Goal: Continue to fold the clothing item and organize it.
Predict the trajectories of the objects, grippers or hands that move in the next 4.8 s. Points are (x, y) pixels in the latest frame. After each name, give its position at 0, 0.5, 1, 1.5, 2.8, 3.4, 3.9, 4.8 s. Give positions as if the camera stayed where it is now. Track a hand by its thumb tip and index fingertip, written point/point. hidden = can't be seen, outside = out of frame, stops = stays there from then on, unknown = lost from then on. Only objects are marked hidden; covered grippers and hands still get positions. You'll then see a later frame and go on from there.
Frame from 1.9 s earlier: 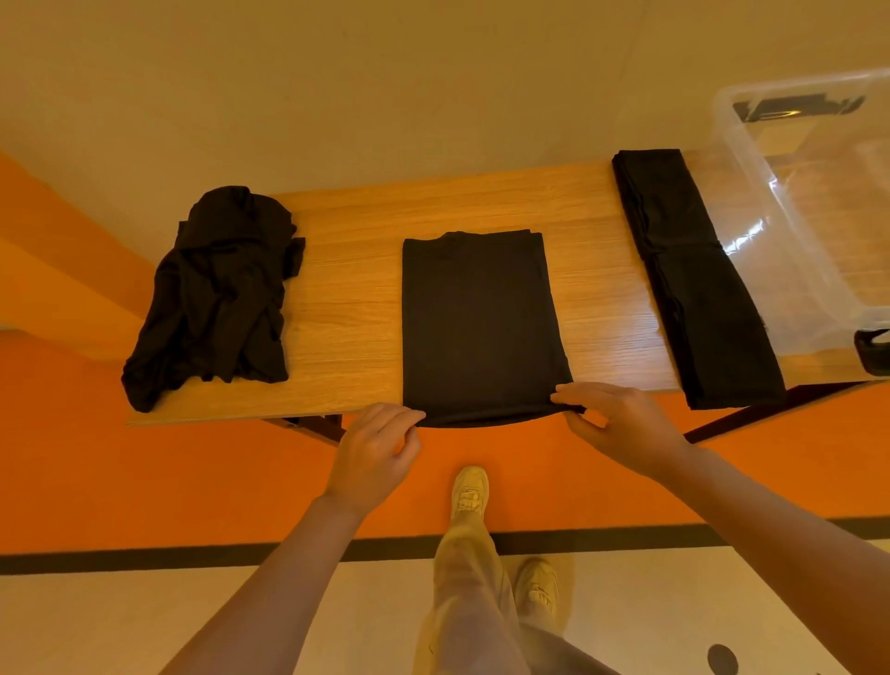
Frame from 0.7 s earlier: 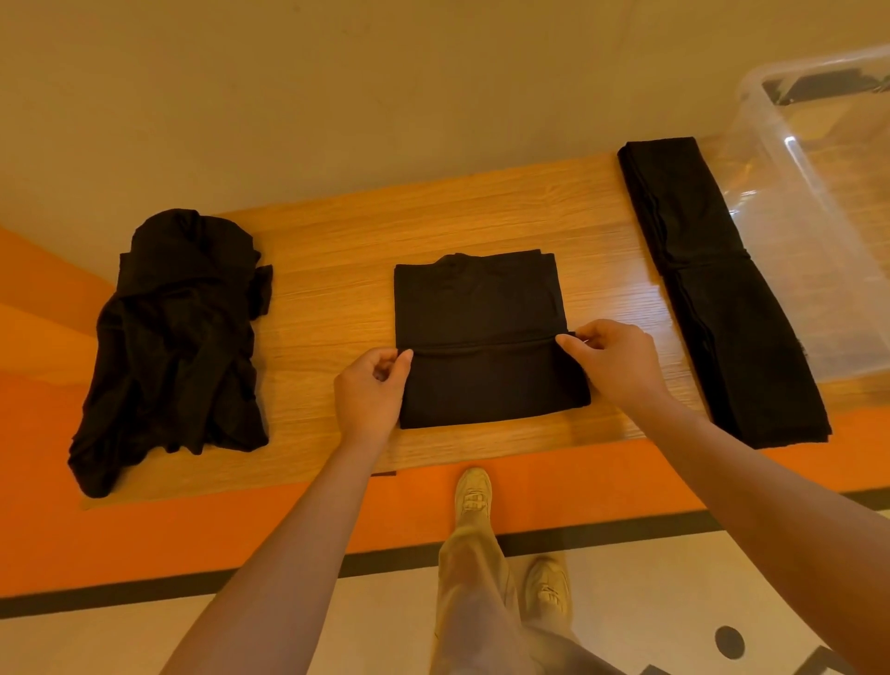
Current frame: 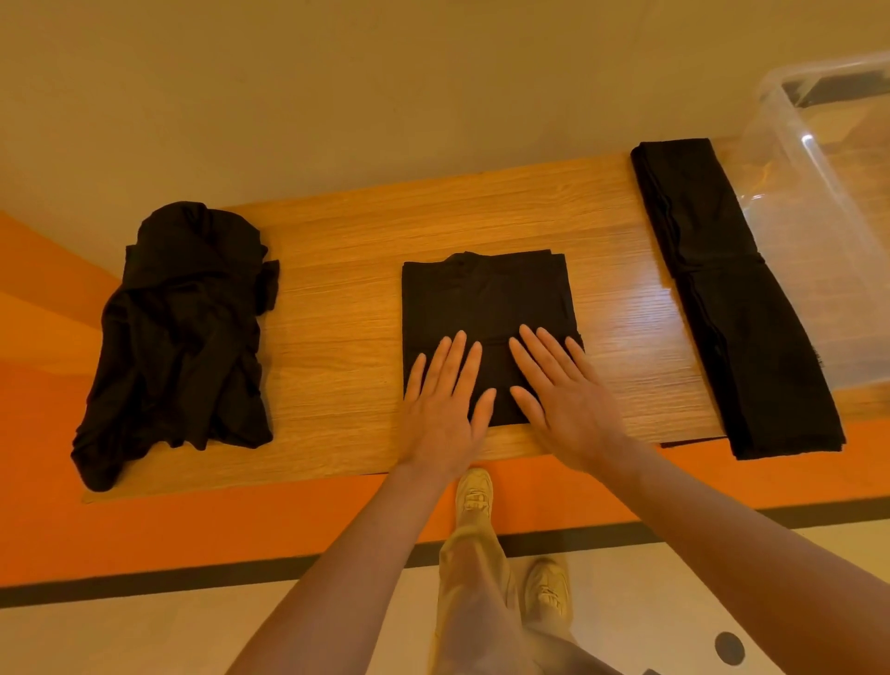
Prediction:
black garment: (491, 338) (491, 338) (495, 343) (497, 337) (494, 382) (494, 382) (504, 386) (796, 354)
left hand: (488, 388)/(471, 345) (453, 331)/(431, 292) (423, 271)/(419, 264) (422, 267)/(423, 252) (485, 364)/(469, 323) (444, 355)/(438, 325) (433, 356)/(430, 344) (767, 260)/(767, 230)
right hand: (515, 385)/(518, 340) (546, 328)/(549, 285) (538, 260)/(536, 245) (550, 259)/(545, 230) (509, 371)/(512, 329) (544, 362)/(548, 327) (561, 362)/(575, 356) (861, 421)/(875, 430)

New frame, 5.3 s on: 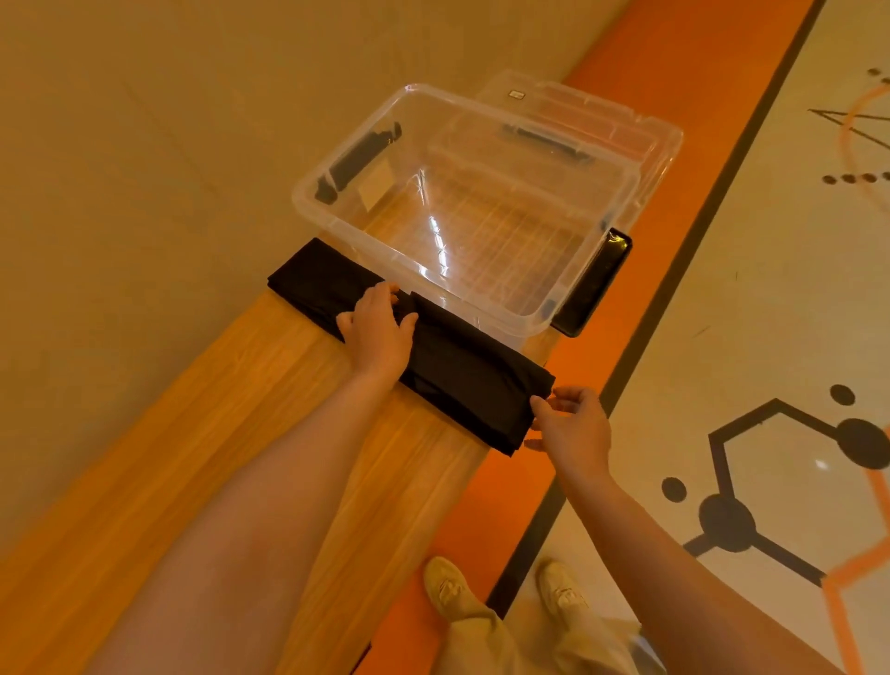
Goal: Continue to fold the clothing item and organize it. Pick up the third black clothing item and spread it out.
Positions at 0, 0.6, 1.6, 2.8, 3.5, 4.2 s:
left hand: (411, 310)/(394, 287) (467, 374)/(455, 321) (363, 549)/(314, 498) outside outside outside
right hand: (536, 393)/(556, 387) (481, 407)/(489, 364) (412, 481)/(388, 446) outside outside outside

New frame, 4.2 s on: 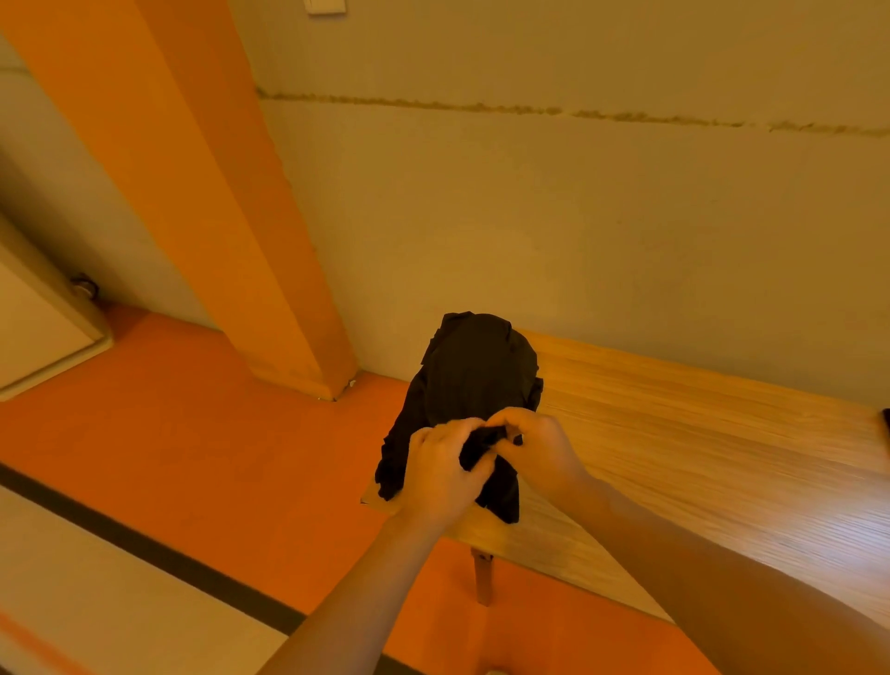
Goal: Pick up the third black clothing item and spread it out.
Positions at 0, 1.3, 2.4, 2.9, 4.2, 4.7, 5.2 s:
black sleeveless shirt: (470, 415) (475, 430) (474, 435) (474, 413) (476, 412) (470, 419) (492, 410)
left hand: (500, 449)/(492, 419) (460, 400)/(474, 399) (458, 421)/(464, 412) (406, 415)/(418, 400) (412, 419)/(418, 409) (394, 397)/(398, 391) (427, 351)/(431, 350)
right hand: (493, 441)/(480, 429) (476, 402)/(469, 379) (479, 406)/(459, 394) (579, 342)/(562, 338) (576, 342)/(567, 338) (586, 366)/(574, 352) (601, 389)/(601, 389)

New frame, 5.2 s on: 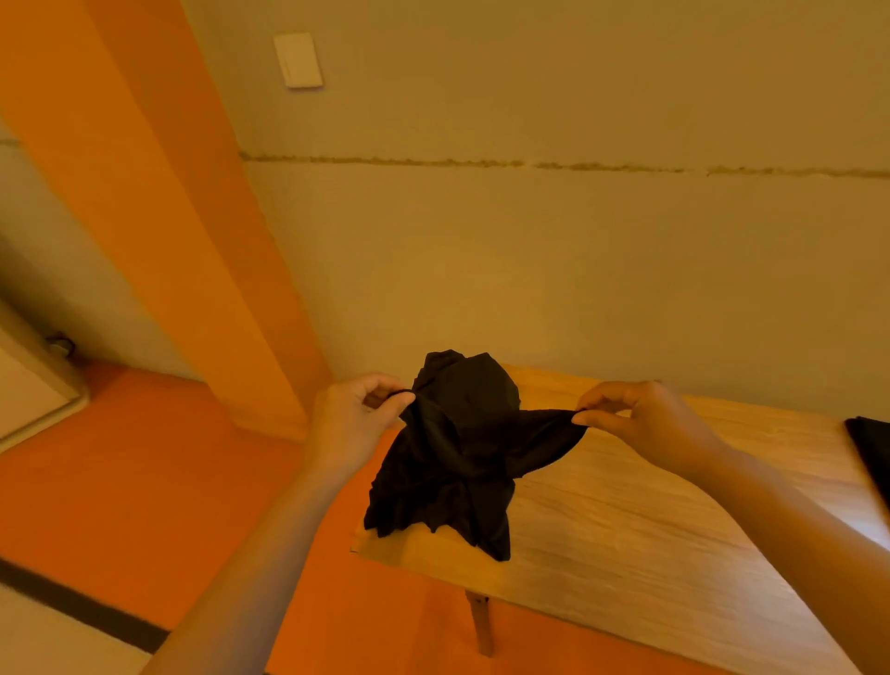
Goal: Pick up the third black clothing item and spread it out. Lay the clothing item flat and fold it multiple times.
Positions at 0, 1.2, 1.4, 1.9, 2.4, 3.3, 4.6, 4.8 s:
black sleeveless shirt: (476, 445) (726, 266) (761, 241) (761, 163) (760, 231) (699, 519) (684, 526) (684, 526)
left hand: (409, 392)/(413, 391) outside outside outside (644, 73)/(646, 84) (556, 601)/(576, 591) (625, 541)/(614, 501) (613, 493)/(600, 454)
right hand: (575, 419)/(576, 419) outside outside outside outside outside (850, 614)/(823, 579) (770, 550)/(752, 514)

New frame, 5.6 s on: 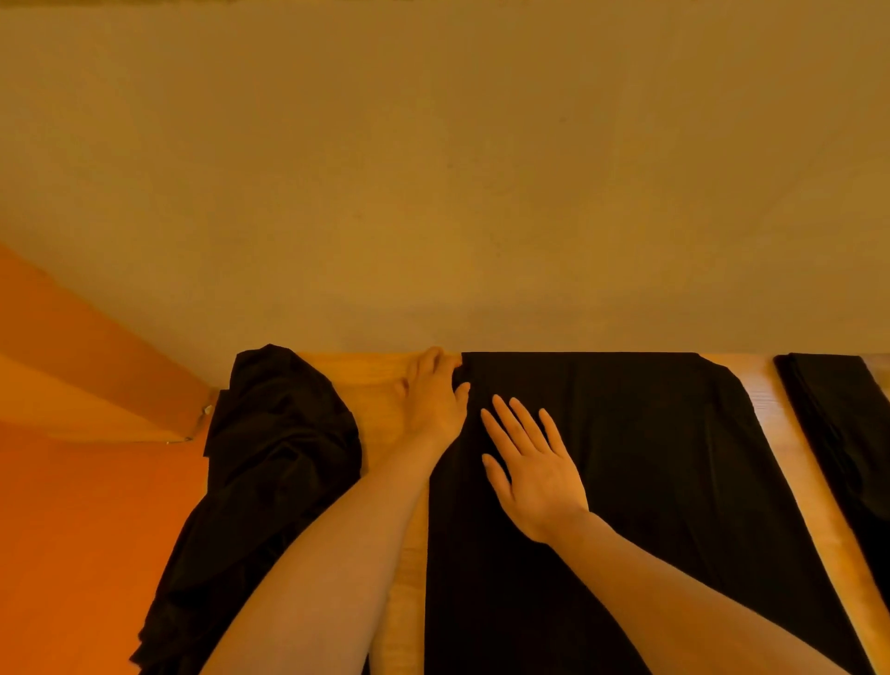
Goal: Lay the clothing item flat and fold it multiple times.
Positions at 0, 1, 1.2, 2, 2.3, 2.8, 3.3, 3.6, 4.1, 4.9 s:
black sleeveless shirt: (612, 508) (618, 494) (618, 494) (613, 511) (613, 511) (613, 511) (613, 511) (613, 511) (605, 515) (588, 511)
left hand: (462, 378)/(455, 358) (474, 374)/(454, 383) (465, 390)/(456, 381) (461, 403)/(451, 375) (469, 430)/(446, 382) (492, 416)/(464, 370) (489, 414)/(457, 368) (505, 442)/(477, 397) (505, 413)/(473, 369) (502, 610)/(475, 545)
right hand: (484, 452)/(486, 409) (484, 449)/(486, 409) (485, 450)/(485, 410) (475, 449)/(478, 408) (492, 449)/(499, 404) (648, 411)/(667, 377) (691, 395)/(719, 363) (701, 438)/(722, 396) (696, 400)/(721, 360) (741, 592)/(729, 526)

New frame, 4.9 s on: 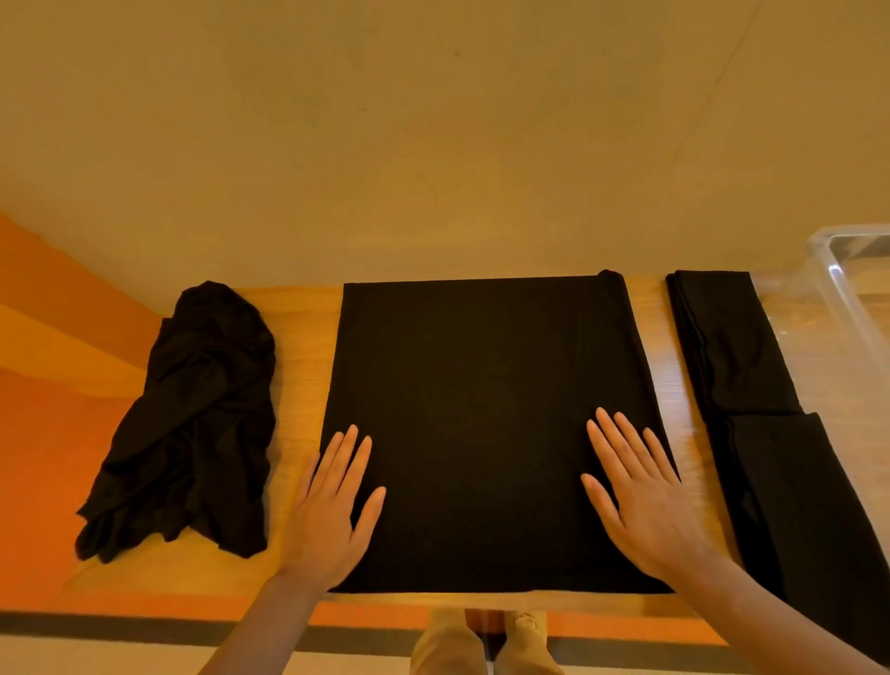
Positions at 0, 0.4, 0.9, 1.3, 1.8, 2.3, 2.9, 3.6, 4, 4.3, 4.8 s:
black sleeveless shirt: (492, 425) (492, 425) (492, 425) (494, 428) (490, 437) (483, 442) (487, 434) (488, 369) (494, 376) (490, 368) (497, 392)
left hand: (379, 488)/(367, 441) (383, 599)/(384, 529) (276, 649)/(329, 588) (275, 666)/(297, 625) (260, 649)/(273, 618) (246, 632)/(262, 597) (250, 599)/(266, 591) (338, 273)/(338, 284) (381, 285)/(370, 273) (427, 350)/(409, 312) (402, 415)/(382, 367)
right hand: (586, 472)/(592, 423) (604, 576)/(597, 511) (713, 659)/(652, 583) outside/(697, 641) outside/(708, 644) outside (783, 647)/(764, 636) (647, 263)/(646, 276) (602, 285)/(612, 269) (561, 338)/(567, 302) (598, 415)/(602, 371)

